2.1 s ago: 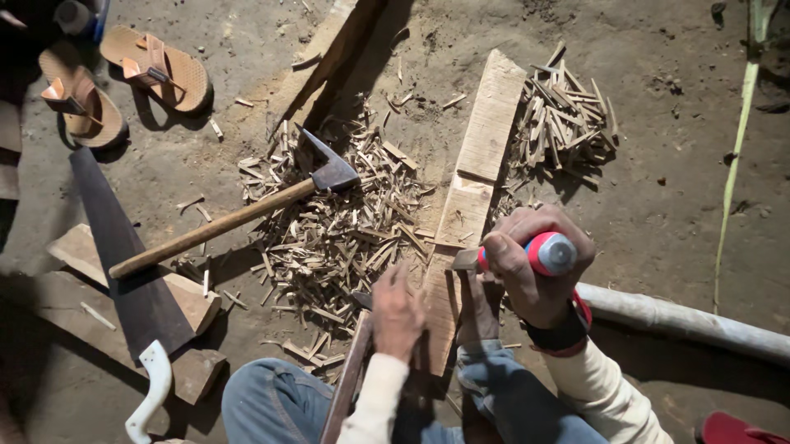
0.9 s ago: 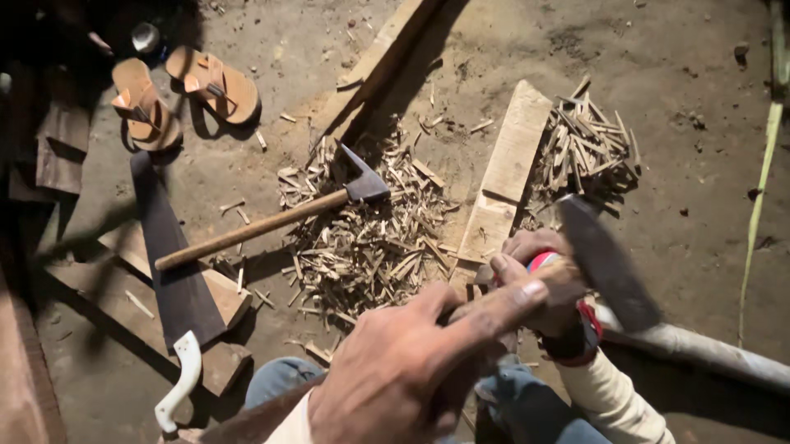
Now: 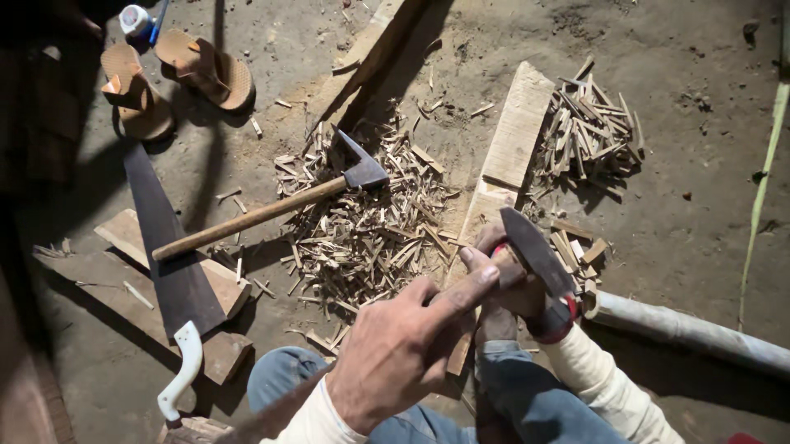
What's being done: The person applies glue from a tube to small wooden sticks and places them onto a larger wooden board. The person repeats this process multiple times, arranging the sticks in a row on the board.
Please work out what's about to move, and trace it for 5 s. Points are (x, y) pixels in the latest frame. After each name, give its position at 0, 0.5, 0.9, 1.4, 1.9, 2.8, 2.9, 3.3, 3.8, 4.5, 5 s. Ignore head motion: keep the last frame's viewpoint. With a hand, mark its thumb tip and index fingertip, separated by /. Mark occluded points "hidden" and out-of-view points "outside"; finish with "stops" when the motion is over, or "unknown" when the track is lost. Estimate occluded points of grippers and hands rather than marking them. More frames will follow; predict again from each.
chisel with red and blue handle: (501, 253) (561, 250) (616, 247) (680, 282) (472, 239) (400, 217) (414, 206) (466, 186) (495, 193) (515, 204) (527, 217)
small hammer with wooden handle: (518, 263) (490, 266) (377, 325) (385, 306) stops
left hand: (472, 337)/(497, 266) (441, 340)/(463, 276) (373, 369)/(368, 329) (436, 276)/(457, 253) (498, 248)/(484, 218) (440, 223)/(411, 197) (462, 212)/(425, 180) (514, 171)/(494, 164) (548, 186)/(521, 186) (568, 199)/(537, 200) (571, 211)/(553, 209)
right hand: (466, 251)/(481, 265) (467, 256)/(472, 251) (663, 237)/(666, 252) (736, 292)/(717, 306) (490, 285)/(507, 194) (467, 238)/(471, 223) (464, 237)/(468, 220) (465, 244)/(469, 230) (462, 244)/(476, 226) (473, 252)/(482, 230) (482, 270)/(488, 245)

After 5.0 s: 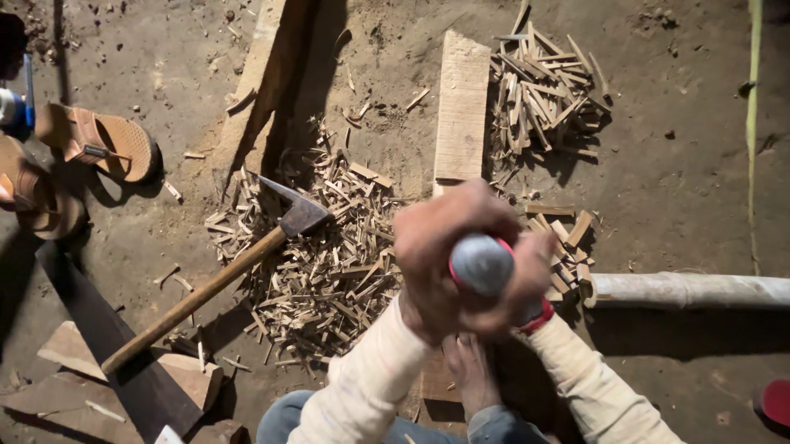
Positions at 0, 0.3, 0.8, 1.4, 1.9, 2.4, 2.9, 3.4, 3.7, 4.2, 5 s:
chisel with red and blue handle: (480, 264) (477, 262) (434, 254) (382, 266) (389, 272) (410, 282) (413, 274) (413, 254) (453, 237) (460, 231) (456, 245)
pale bamboo pole: (689, 291) (689, 291) (689, 291) (689, 291) (771, 347) (743, 398) stops
small wooden stick: hidden hidden hidden (607, 206) (632, 221) stops
left hand: (530, 249)/(509, 246) (529, 241)/(503, 239) (471, 236)/(455, 238) (397, 244)/(378, 252) (410, 253)/(392, 258) (453, 271)/(426, 262) (458, 255)/(429, 254) (469, 224)/(446, 213) (516, 209)/(484, 201) (523, 202)/(490, 197) (518, 216)/(485, 211)
right hand: (468, 266)/(468, 239) (462, 255)/(459, 227) (465, 258)/(459, 227) (604, 180)/(611, 170) (588, 304)/(605, 322) (560, 232)/(562, 206) (537, 240)/(541, 222) (457, 240)/(464, 222) (449, 243)/(454, 228) (449, 246)/(454, 233) (452, 245)/(457, 235)

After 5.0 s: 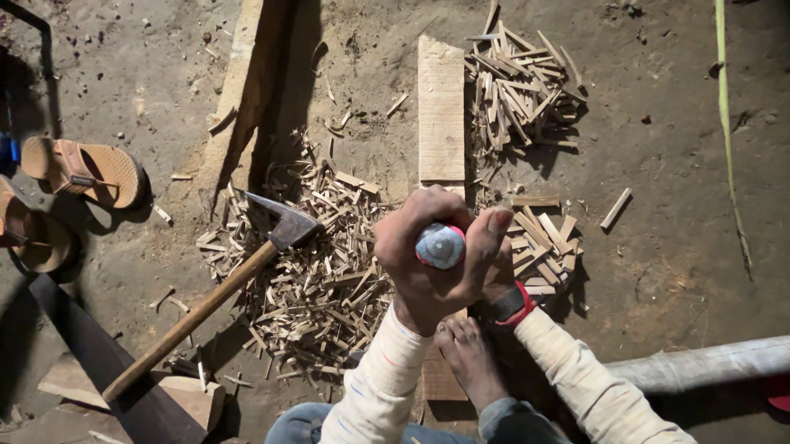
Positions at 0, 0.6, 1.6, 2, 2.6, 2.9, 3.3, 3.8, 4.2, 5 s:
chisel with red and blue handle: (441, 245) (450, 266) (385, 250) (382, 263) (405, 267) (376, 247) (364, 260) (424, 244) (432, 236) (460, 272)
small wooden stick: hidden hidden (441, 234) (612, 223) (679, 233) stops
small wooden stick: hidden hidden hidden hidden hidden (523, 189) (445, 230) hidden hidden hidden
left hand: (498, 213)/(466, 210) (497, 227)/(483, 231) (400, 224)/(383, 231) (398, 234)/(379, 247) (438, 241)/(412, 241) (401, 214)/(374, 223) (393, 217)/(372, 227) (472, 204)/(447, 210) (479, 199)/(456, 205) (508, 223)/(485, 230)
right hand: (445, 245)/(449, 235) (445, 248)/(448, 240) (454, 253)/(451, 223) (618, 200)/(639, 185) (527, 201)/(519, 187) (512, 198)/(516, 167) (445, 239)/(453, 219) (438, 248)/(445, 231) (439, 250)/(447, 231) (451, 250)/(457, 228)

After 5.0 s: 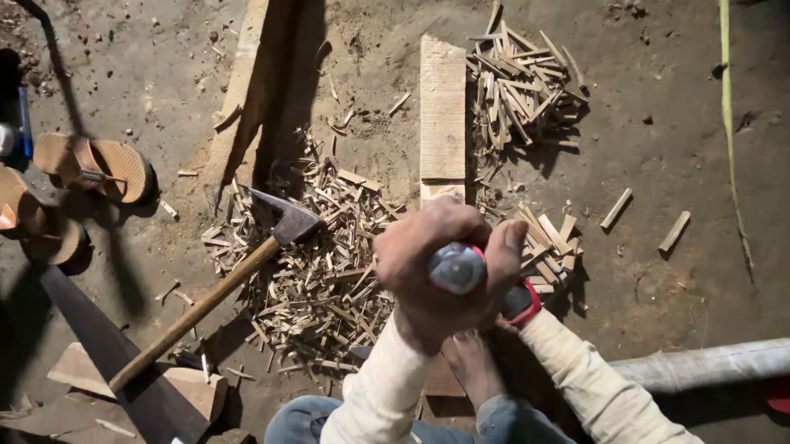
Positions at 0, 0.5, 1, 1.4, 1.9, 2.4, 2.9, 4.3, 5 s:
chisel with red and blue handle: (457, 268) (450, 259) (389, 243) (402, 241) (419, 217) (431, 217) (461, 233) (406, 264) (392, 263)
small wooden stick: hidden hidden (449, 251) hidden hidden hidden hidden hidden (663, 231)
left hand: (504, 220)/(481, 226) (483, 232)/(466, 239) (406, 228)/(381, 224) (452, 227)/(412, 212) (477, 198)/(432, 182) (493, 200)/(446, 182) (524, 227)/(474, 197) (444, 240)/(419, 240) (427, 239)/(406, 242)
right hand: (452, 248)/(459, 226) (454, 245)/(455, 226) (457, 242)/(460, 222) (459, 246)/(461, 228) (460, 248)/(461, 236) (464, 253)/(462, 235) (454, 250)/(459, 236) (618, 199)/(637, 187) (500, 230)/(504, 219)

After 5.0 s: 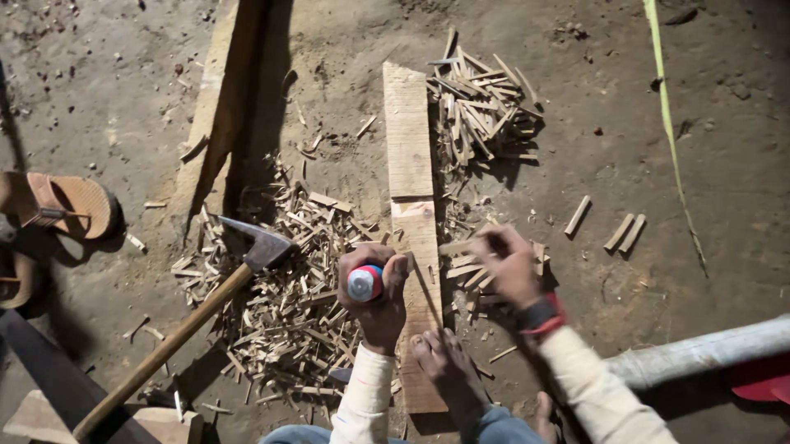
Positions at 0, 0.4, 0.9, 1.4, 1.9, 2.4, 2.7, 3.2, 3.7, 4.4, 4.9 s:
chisel with red and blue handle: (368, 282) (375, 277) (340, 251) (410, 250) (426, 243) (439, 251) (410, 264) (417, 276) (428, 287) (364, 274) (335, 265)
small wooden stick: hidden (441, 264) (432, 258) hidden hidden hidden hidden hidden hidden hidden (421, 235)
left hand: (401, 255)/(381, 260) (406, 253)/(385, 254) (369, 241)/(348, 229) (469, 238)/(439, 222) (485, 235)/(452, 225) (495, 240)/(458, 227) (472, 235)/(438, 238) (471, 243)/(439, 252) (479, 259)/(455, 263) (393, 252)/(373, 251) (349, 254)/(313, 247)
right hand: (474, 243)/(477, 231) (440, 272)/(447, 257) (426, 268)/(434, 249) (421, 261)/(424, 243) (427, 248)/(434, 233) (424, 239)/(436, 231) (423, 239)/(438, 236) (427, 237)/(449, 240) (437, 265)/(444, 254) (416, 270)/(407, 250) (435, 256)/(415, 237)

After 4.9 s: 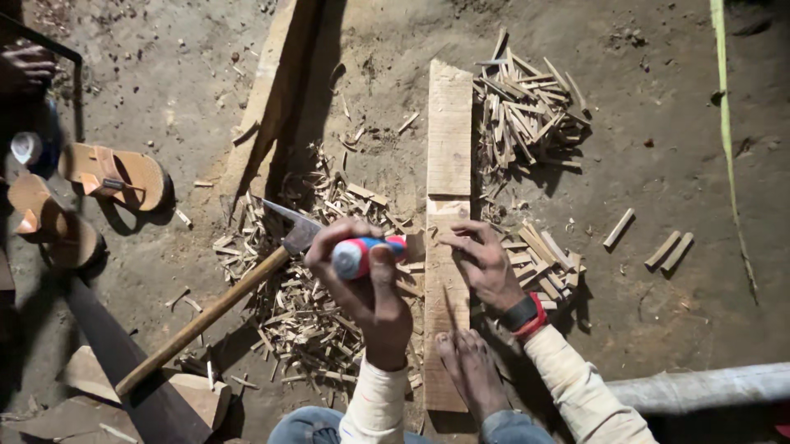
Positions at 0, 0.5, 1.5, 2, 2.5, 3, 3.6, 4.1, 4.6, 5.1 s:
chisel with red and blue handle: (370, 254) (419, 240) (442, 245) (453, 234) (401, 265) (399, 270) (387, 254) (391, 261) (432, 256) (432, 255)
small wooden stick: (452, 234) hidden hidden hidden hidden (660, 234) stops
small wooden stick: hidden hidden hidden hidden hidden (528, 241) (497, 253) hidden hidden hidden
left hand: (385, 244)/(351, 234) (475, 220)/(425, 208) (504, 226)/(460, 209) (497, 228)/(459, 210) (427, 247)/(406, 246) (414, 255)/(385, 253) (408, 238)/(380, 231) (450, 251)/(412, 221) (487, 251)/(458, 232) (493, 250)/(457, 229)
right hand: (463, 256)/(445, 236) (464, 259)/(467, 248) (461, 274)/(463, 265) (467, 276)/(465, 259) (511, 228)/(512, 219) (536, 245)/(544, 242) (504, 243)/(497, 220) (445, 264)/(443, 246) (451, 274)/(459, 271) (450, 276)/(459, 274)

